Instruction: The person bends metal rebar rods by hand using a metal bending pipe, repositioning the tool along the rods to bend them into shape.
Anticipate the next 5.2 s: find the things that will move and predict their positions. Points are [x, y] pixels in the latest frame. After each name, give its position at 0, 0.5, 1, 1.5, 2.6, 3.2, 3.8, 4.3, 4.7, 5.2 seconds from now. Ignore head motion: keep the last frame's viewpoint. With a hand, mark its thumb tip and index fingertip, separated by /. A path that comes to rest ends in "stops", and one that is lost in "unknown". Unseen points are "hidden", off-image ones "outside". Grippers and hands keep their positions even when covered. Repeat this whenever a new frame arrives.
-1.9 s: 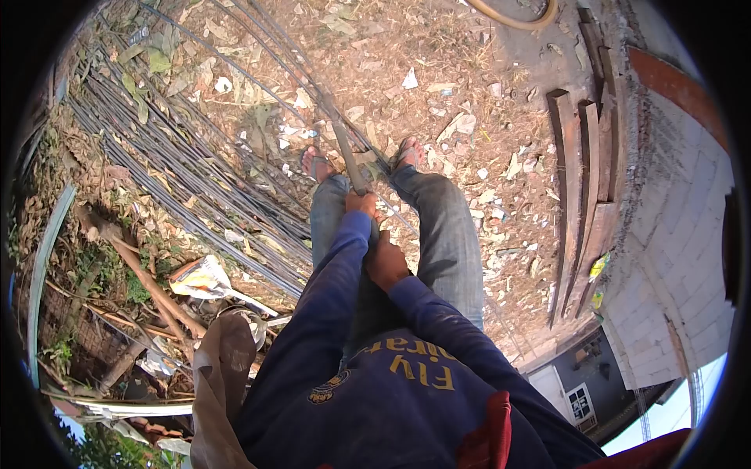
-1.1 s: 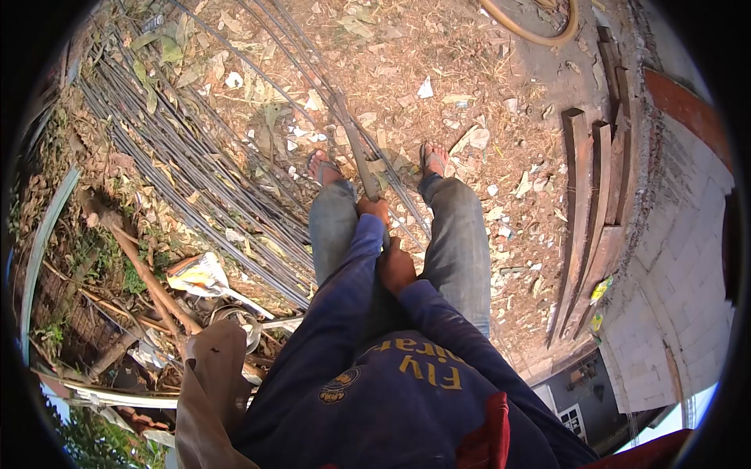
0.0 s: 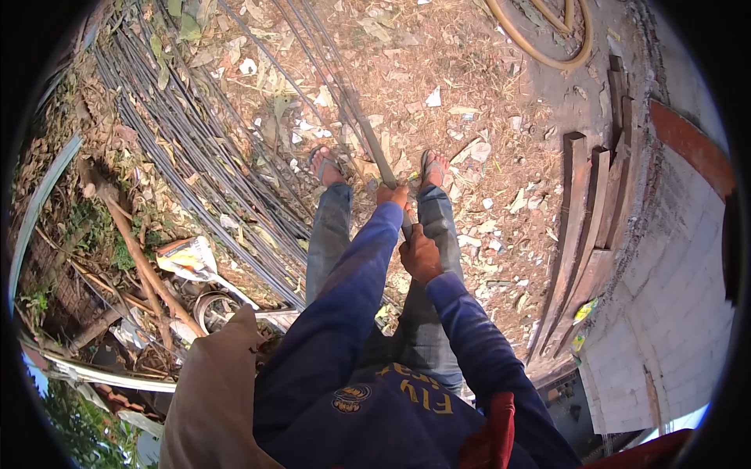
metal bending pipe: [386, 174] [393, 149] [396, 117] [380, 134] [394, 122] [405, 137] [383, 168] [379, 175] [381, 181] [374, 174]
left hand: [407, 187]/[399, 188] [421, 153]/[416, 160] [421, 124]/[418, 128] [399, 144]/[396, 152] [426, 123]/[424, 131] [436, 139]/[432, 149] [404, 177]/[398, 179] [397, 189]/[392, 187] [395, 199]/[391, 196] [391, 183]/[386, 184]
right hand: [403, 246]/[415, 233] [419, 216]/[431, 206] [433, 172]/[442, 173] [407, 201]/[416, 187] [435, 179]/[438, 176] [447, 196]/[451, 192] [399, 235]/[410, 225] [393, 246]/[402, 235] [392, 249]/[400, 238] [384, 243]/[394, 232]

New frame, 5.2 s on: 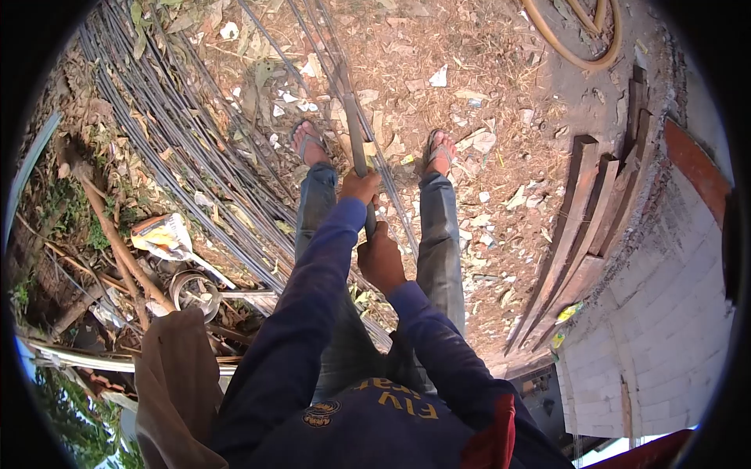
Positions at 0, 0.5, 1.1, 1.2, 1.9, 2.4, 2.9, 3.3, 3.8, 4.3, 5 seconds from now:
metal bending pipe: [359, 162] [401, 145] [409, 155] [397, 165] [365, 179] [364, 179] [380, 166] [421, 160] [403, 134] [384, 162] [373, 171]
left hand: [379, 174]/[373, 173] [426, 151]/[410, 158] [433, 164]/[422, 168] [417, 178]/[407, 179] [378, 201]/[375, 197] [375, 203]/[372, 198] [404, 172]/[393, 180] [445, 174]/[420, 174] [427, 136]/[411, 144] [409, 172]/[394, 179] [388, 194]/[378, 189]
right hand: [365, 245]/[377, 233] [434, 225]/[436, 216] [443, 231]/[448, 221] [423, 242]/[428, 229] [375, 258]/[383, 248] [373, 254]/[382, 246] [403, 248]/[410, 240] [444, 239]/[450, 221] [430, 177]/[428, 190] [386, 240]/[396, 230] [370, 241]/[383, 235]

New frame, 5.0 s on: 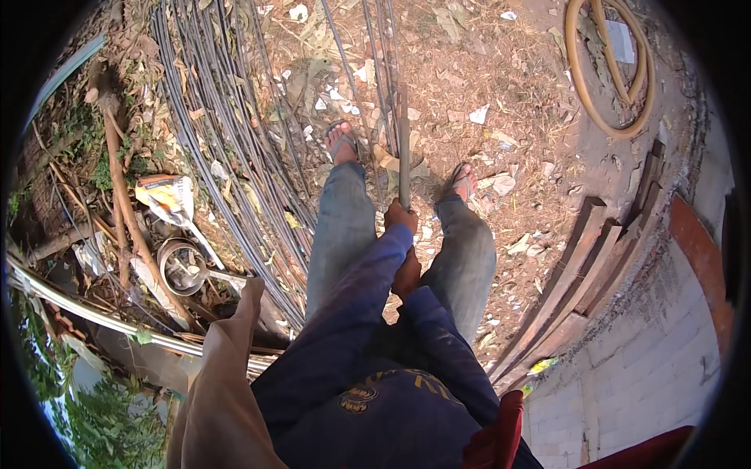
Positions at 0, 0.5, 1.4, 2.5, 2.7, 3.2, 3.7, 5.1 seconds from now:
metal bending pipe: [404, 185] [398, 188] [426, 185] [395, 198] [397, 198] [385, 196] [466, 188] [523, 156]
long rusty rebar rod: [397, 76] [397, 76] [397, 76] [397, 76] [397, 76] [397, 76] [397, 76] [415, 114]
left hand: [411, 211]/[402, 204] [402, 211]/[395, 203] [448, 207]/[434, 206] [398, 224]/[396, 220] [401, 225]/[399, 221] [389, 222]/[387, 221] [375, 167]/[366, 164] [416, 111]/[412, 116]
right hand: [385, 251]/[398, 249] [378, 254]/[388, 248] [427, 256]/[431, 253] [372, 264]/[386, 262] [376, 264]/[386, 262] [360, 263]/[371, 259] [465, 263]/[475, 252] [566, 208]/[565, 187]

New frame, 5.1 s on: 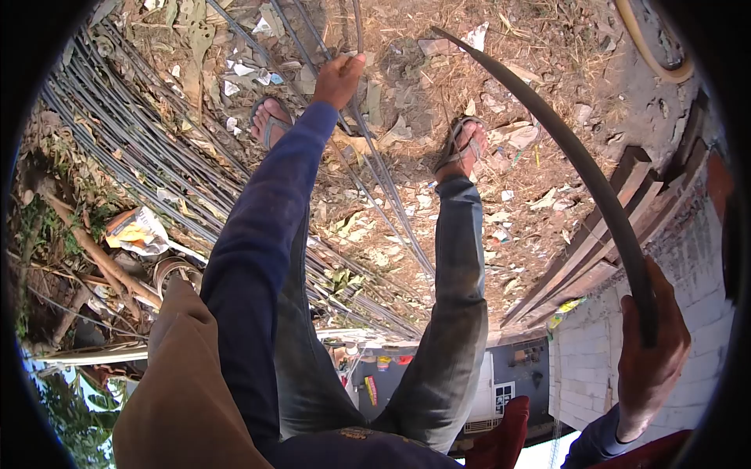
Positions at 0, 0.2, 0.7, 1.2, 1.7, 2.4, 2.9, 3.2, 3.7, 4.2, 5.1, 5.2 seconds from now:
metal bending pipe: [575, 155] [578, 141] [595, 146] [609, 179] [590, 162] [609, 148] [649, 163] [668, 165] [609, 171] [567, 179] [471, 182] [478, 196]
long rusty rebar rod: [358, 61] [369, 56] [379, 58] [380, 48] [364, 62] [370, 109] [381, 99] [374, 189] [409, 79] [374, 30] [373, 72] [373, 72]
left hand: [359, 56]/[360, 62] [375, 49]/[374, 58] [378, 47]/[362, 75] [387, 36]/[365, 59] [364, 56]/[366, 58] [365, 82]/[382, 98] [377, 98]/[385, 124] [353, 181]/[372, 208] [408, 74]/[413, 89] [419, 130]/[422, 134] [488, 187]/[544, 173] [520, 184]/[545, 179]
right hand: [637, 301]/[649, 259] [650, 299]/[662, 253] [660, 291]/[675, 252] [652, 287]/[663, 254] [648, 289]/[656, 253] [668, 281]/[677, 242] [691, 276]/[703, 240] [694, 278]/[707, 240] [653, 278]/[662, 246] [601, 292]/[609, 269] [573, 388]/[595, 347] [569, 390]/[595, 345]

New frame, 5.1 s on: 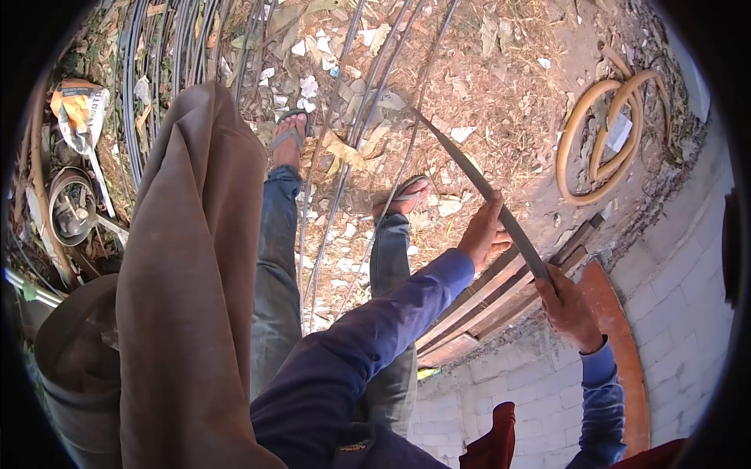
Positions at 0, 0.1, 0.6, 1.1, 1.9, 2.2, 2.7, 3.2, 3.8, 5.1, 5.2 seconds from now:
metal bending pipe: [486, 191] [491, 196] [487, 196] [473, 204] [444, 207] [433, 207] [426, 210] [437, 216] [452, 224] [477, 237] [488, 238]
left hand: [495, 194]/[503, 207] [514, 194]/[509, 205] [504, 194]/[506, 209] [495, 203]/[480, 206] [460, 221]/[449, 206] [449, 229]/[442, 216] [443, 230]/[435, 220] [437, 232]/[429, 217] unknown
right hand: [541, 281]/[540, 272] [543, 276]/[542, 266] [536, 277]/[540, 260] [502, 286]/[511, 267] [457, 291]/[470, 274] [436, 294]/[452, 275] [423, 291]/[438, 276] [411, 293]/[421, 281] [451, 285]/[461, 267] [495, 284]/[500, 282] [504, 280]/[508, 276]

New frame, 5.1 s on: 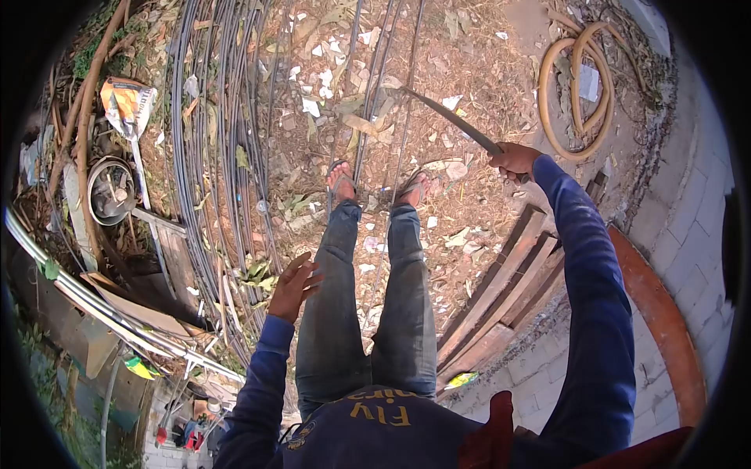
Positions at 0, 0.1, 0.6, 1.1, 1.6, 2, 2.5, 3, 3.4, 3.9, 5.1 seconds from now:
metal bending pipe: [464, 125] [471, 124] [474, 133] [475, 137] [437, 151] [444, 147] [428, 149] [415, 162] [412, 171] [422, 164] [472, 153]
left hand: [306, 263]/[309, 254] [313, 263]/[316, 255] [342, 266]/[345, 258] [360, 244]/[366, 238] [445, 156]/[444, 167] [466, 148]/[464, 154] [453, 156]/[454, 161] [437, 174]/[431, 175] [431, 183]/[426, 179] [445, 176]/[441, 178] [373, 223]/[369, 221]
right hand: [491, 162]/[496, 164] [497, 155]/[500, 156] [506, 159]/[507, 161] [496, 161]/[502, 164] [457, 197]/[463, 190] [466, 192]/[469, 189] [443, 196]/[449, 192] [419, 215]/[430, 209] [414, 225]/[425, 210] [437, 221]/[445, 209] [505, 192]/[509, 182]

